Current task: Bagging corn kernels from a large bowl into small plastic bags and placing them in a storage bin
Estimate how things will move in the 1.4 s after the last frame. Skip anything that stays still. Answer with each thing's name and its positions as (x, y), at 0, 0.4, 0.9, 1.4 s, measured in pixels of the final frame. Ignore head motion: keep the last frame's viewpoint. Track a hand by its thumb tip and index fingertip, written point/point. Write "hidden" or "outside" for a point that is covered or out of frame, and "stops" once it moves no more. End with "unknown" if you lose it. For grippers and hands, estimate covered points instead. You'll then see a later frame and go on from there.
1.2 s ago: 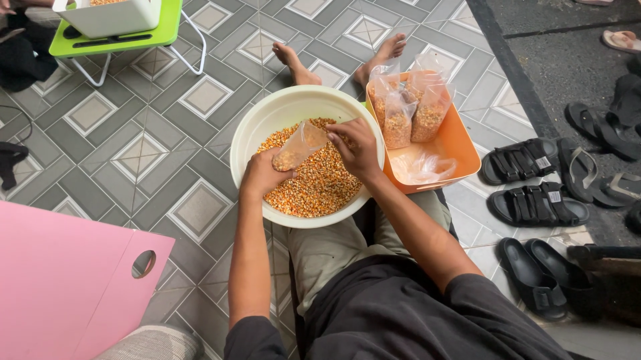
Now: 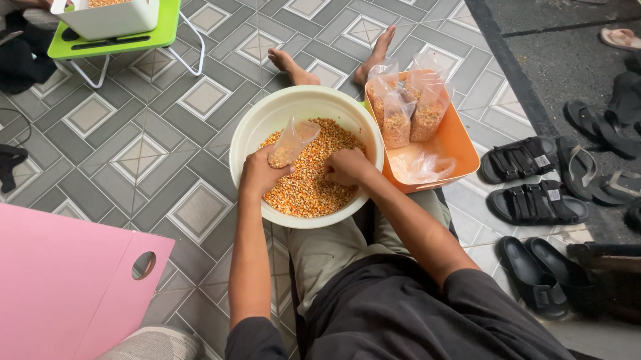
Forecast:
right hand: (325, 176)/(328, 174) (328, 130)/(326, 126) (318, 147)/(319, 142) (317, 183)/(326, 164)

